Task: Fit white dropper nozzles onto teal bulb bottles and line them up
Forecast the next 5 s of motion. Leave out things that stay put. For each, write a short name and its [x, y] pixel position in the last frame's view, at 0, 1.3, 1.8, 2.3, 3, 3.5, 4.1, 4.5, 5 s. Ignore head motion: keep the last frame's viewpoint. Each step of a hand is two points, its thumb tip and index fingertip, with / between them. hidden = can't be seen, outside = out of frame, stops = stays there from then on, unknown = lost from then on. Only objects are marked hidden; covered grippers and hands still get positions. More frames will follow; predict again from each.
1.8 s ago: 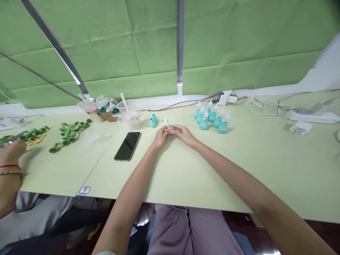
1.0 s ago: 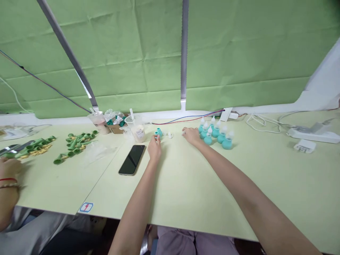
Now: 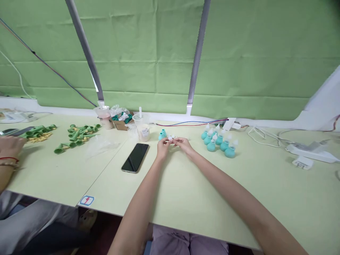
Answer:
white dropper nozzle: [169, 142] [179, 147] [180, 145] [181, 147] [181, 146] [181, 145] [181, 147] stops
small white plug: [174, 142] [183, 147] [184, 146] hidden hidden hidden hidden hidden hidden
left hand: [172, 140]/[172, 140] [179, 148]/[181, 149] [179, 147]/[181, 147] [178, 147]/[180, 146] [176, 148]/[179, 144] [176, 146]/[178, 144] [176, 149]/[180, 146] [177, 151]/[182, 147] [177, 152]/[182, 147]
right hand: [171, 140]/[171, 142] [182, 143]/[184, 144] [183, 144]/[182, 144] [182, 147]/[180, 144] [181, 146]/[182, 145] [182, 145]/[182, 143] [182, 147]/[182, 144] [182, 149]/[185, 147] [183, 150]/[186, 148]

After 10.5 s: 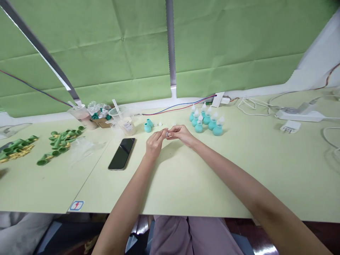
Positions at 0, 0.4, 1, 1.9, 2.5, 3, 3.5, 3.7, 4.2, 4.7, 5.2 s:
white dropper nozzle: [167, 134] [168, 134] [169, 134] [170, 134] [157, 132] [166, 136] [167, 135] [168, 134] [169, 134] [168, 134] [170, 137]
clear nozzle cap: hidden [174, 124] hidden hidden [170, 125] [169, 136] [170, 133] [171, 133] [172, 133] [170, 133] [172, 137]
left hand: [164, 135]/[169, 129] [165, 135]/[169, 131] [166, 135]/[170, 129] [168, 134]/[170, 126] [158, 138]/[160, 143] [167, 138]/[167, 134] [169, 136]/[168, 130] [170, 136]/[171, 134] [171, 137]/[171, 134] [170, 135]/[171, 136] [168, 139]/[169, 141]
right hand: [168, 135]/[168, 134] [168, 135]/[169, 134] [171, 129]/[172, 131] [169, 128]/[168, 128] [169, 125]/[170, 125] [169, 132]/[168, 137] [172, 131]/[173, 125] [172, 130]/[171, 127] [173, 129]/[172, 126] [170, 131]/[170, 130] [168, 136]/[167, 134]

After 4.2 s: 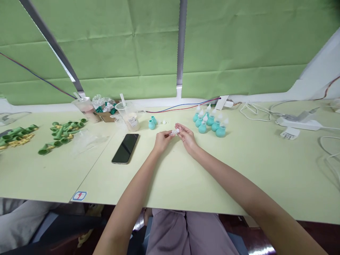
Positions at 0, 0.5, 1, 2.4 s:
left hand: [176, 135]/[175, 133] [174, 133]/[175, 134] [172, 136]/[173, 139] [175, 138]/[176, 140]
right hand: [178, 127]/[177, 125] [175, 129]/[175, 128] [173, 133]/[171, 132] [176, 136]/[174, 137]

